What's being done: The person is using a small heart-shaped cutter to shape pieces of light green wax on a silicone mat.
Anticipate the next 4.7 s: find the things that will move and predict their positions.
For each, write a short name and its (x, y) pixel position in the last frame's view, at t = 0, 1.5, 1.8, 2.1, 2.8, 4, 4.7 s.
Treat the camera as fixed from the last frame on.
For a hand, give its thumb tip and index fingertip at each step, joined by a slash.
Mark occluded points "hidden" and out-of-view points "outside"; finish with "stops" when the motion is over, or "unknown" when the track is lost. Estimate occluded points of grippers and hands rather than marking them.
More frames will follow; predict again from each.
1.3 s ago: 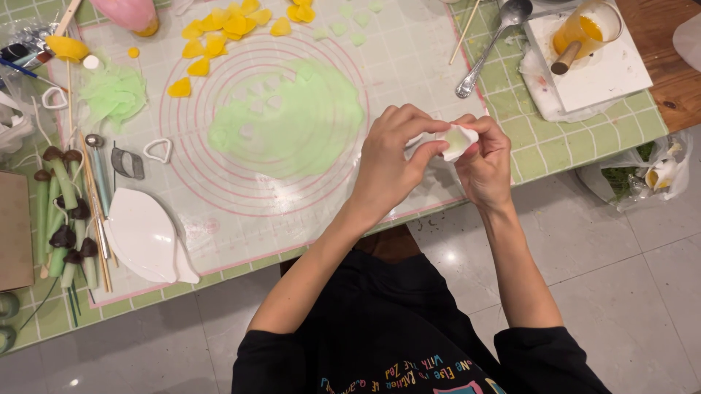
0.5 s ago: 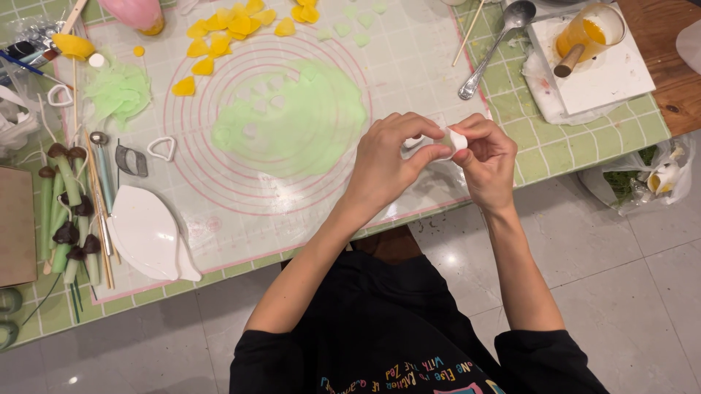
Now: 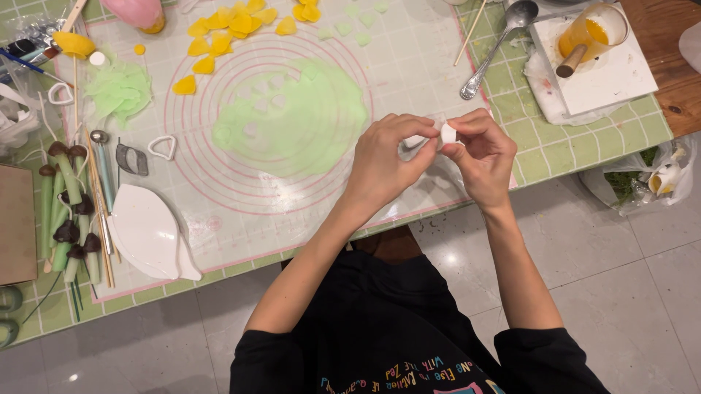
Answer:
small white heart-shaped cutter: hidden (368, 178) (368, 178) (368, 178) (225, 124) (244, 124) (250, 129)
concave white petal mold half: (448, 134) (448, 129) (454, 124) (463, 123) (363, 120) hidden hidden
left hand: (434, 147)/(433, 137) (336, 42)/(334, 43) (331, 44)/(336, 41) (368, 172)/(368, 158) (232, 136)/(222, 114) (246, 134)/(239, 118) (240, 134)/(245, 127)
right hand: (442, 146)/(452, 127) (451, 136)/(454, 114) (462, 128)/(462, 107) (483, 121)/(467, 101) (336, 127)/(332, 117) (255, 130)/(256, 116) (257, 137)/(261, 119)

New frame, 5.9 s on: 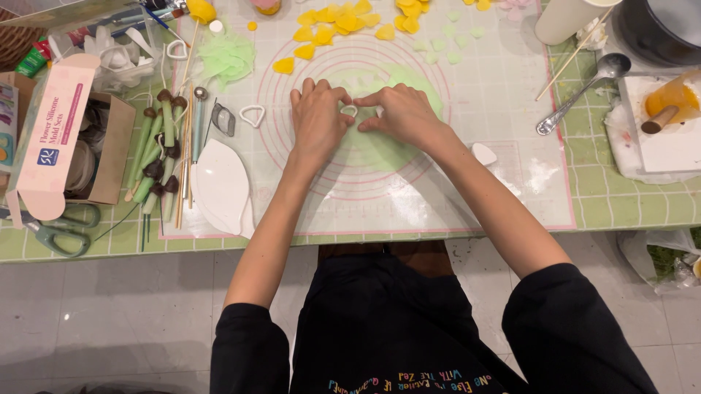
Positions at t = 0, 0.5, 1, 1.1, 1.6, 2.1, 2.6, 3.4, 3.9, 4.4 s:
small white heart-shaped cutter: (348, 112) (351, 110) (349, 112) (347, 111) (348, 110) (343, 108) (399, 104) (465, 159) (461, 161) (451, 154)
concave white petal mold half: hidden hidden (377, 110) (376, 110) (376, 111) (403, 119) (438, 130) (504, 175) stops
light green wax petal: hidden hidden hidden hidden hidden hidden (399, 105) (464, 159) (466, 160) (484, 153)
left hand: (349, 121)/(347, 104) (346, 122)/(351, 105) (343, 122)/(351, 100) (340, 122)/(346, 104) (342, 120)/(345, 112) (344, 117)/(342, 108) (395, 107)/(399, 99) (462, 158)/(464, 155) (463, 159)/(460, 156) (450, 153)/(455, 147)
right hand: (361, 132)/(356, 102) (361, 131)/(353, 101) (359, 132)/(356, 103) (359, 131)/(356, 101) (361, 128)/(357, 104) (358, 135)/(357, 110) (404, 122)/(405, 91) (465, 168)/(471, 148) (471, 165)/(469, 155) (498, 149)/(488, 153)

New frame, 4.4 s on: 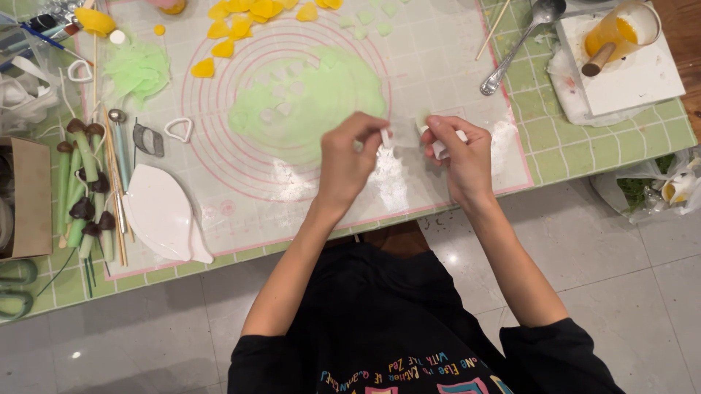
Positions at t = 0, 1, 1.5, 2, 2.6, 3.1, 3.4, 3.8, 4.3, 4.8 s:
small white heart-shaped cutter: (386, 137) (393, 162) stops
concave white petal mold half: (447, 143) (421, 133) (426, 136) (457, 138) (485, 128) (495, 128) (479, 124) (469, 128) (462, 121) (460, 121)
light green wax petal: (421, 127) (422, 129) hidden hidden (457, 102) hidden hidden hidden (464, 116) (461, 118)
left hand: (385, 136)/(388, 128) (418, 128)/(409, 130) (425, 133)/(415, 129) (460, 133)/(455, 124) (434, 141)/(432, 112) (457, 102)/(462, 96) (480, 119)/(478, 116) (471, 119)/(474, 111) (461, 119)/(465, 112) (440, 110)/(444, 99)
right hand: (433, 121)/(425, 126) (442, 121)/(416, 113) (442, 122)/(414, 115) (476, 125)/(449, 117) (510, 123)/(486, 113) (520, 125)/(497, 113) (503, 119)/(478, 104) (490, 119)/(465, 104) (483, 114)/(457, 100) (485, 116)/(459, 103)

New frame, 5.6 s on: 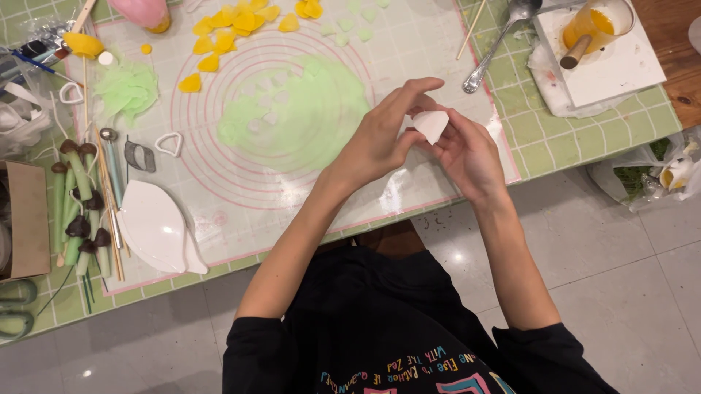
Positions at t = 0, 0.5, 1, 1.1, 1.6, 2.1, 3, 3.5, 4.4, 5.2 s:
concave white petal mold half: (432, 127) (439, 126) (426, 131) (421, 131) (414, 122) (432, 109) (460, 117) (450, 123) (445, 112) (442, 112)
convex white petal mold half: (430, 125) (439, 122) (425, 129) (420, 129) (414, 120) (430, 106) (410, 136) stops
light green wax petal: hidden hidden hidden hidden hidden hidden (460, 116) (447, 122) (348, 52) hidden
left hand: (421, 137)/(438, 82) (431, 142)/(443, 88) (428, 125)/(427, 115) (422, 122)/(422, 114) (410, 112)/(416, 108) (434, 127)/(432, 86) (424, 125)/(422, 107) (446, 135)/(438, 119) (364, 48)/(362, 48) (380, 193)/(378, 170)
right hand: (456, 111)/(426, 110) (446, 120)/(432, 101) (429, 127)/(422, 114) (423, 125)/(417, 114) (418, 117)/(411, 107) (454, 98)/(426, 87) (479, 122)/(460, 101) (454, 128)/(452, 115) (455, 111)/(445, 95) (465, 95)/(439, 92)

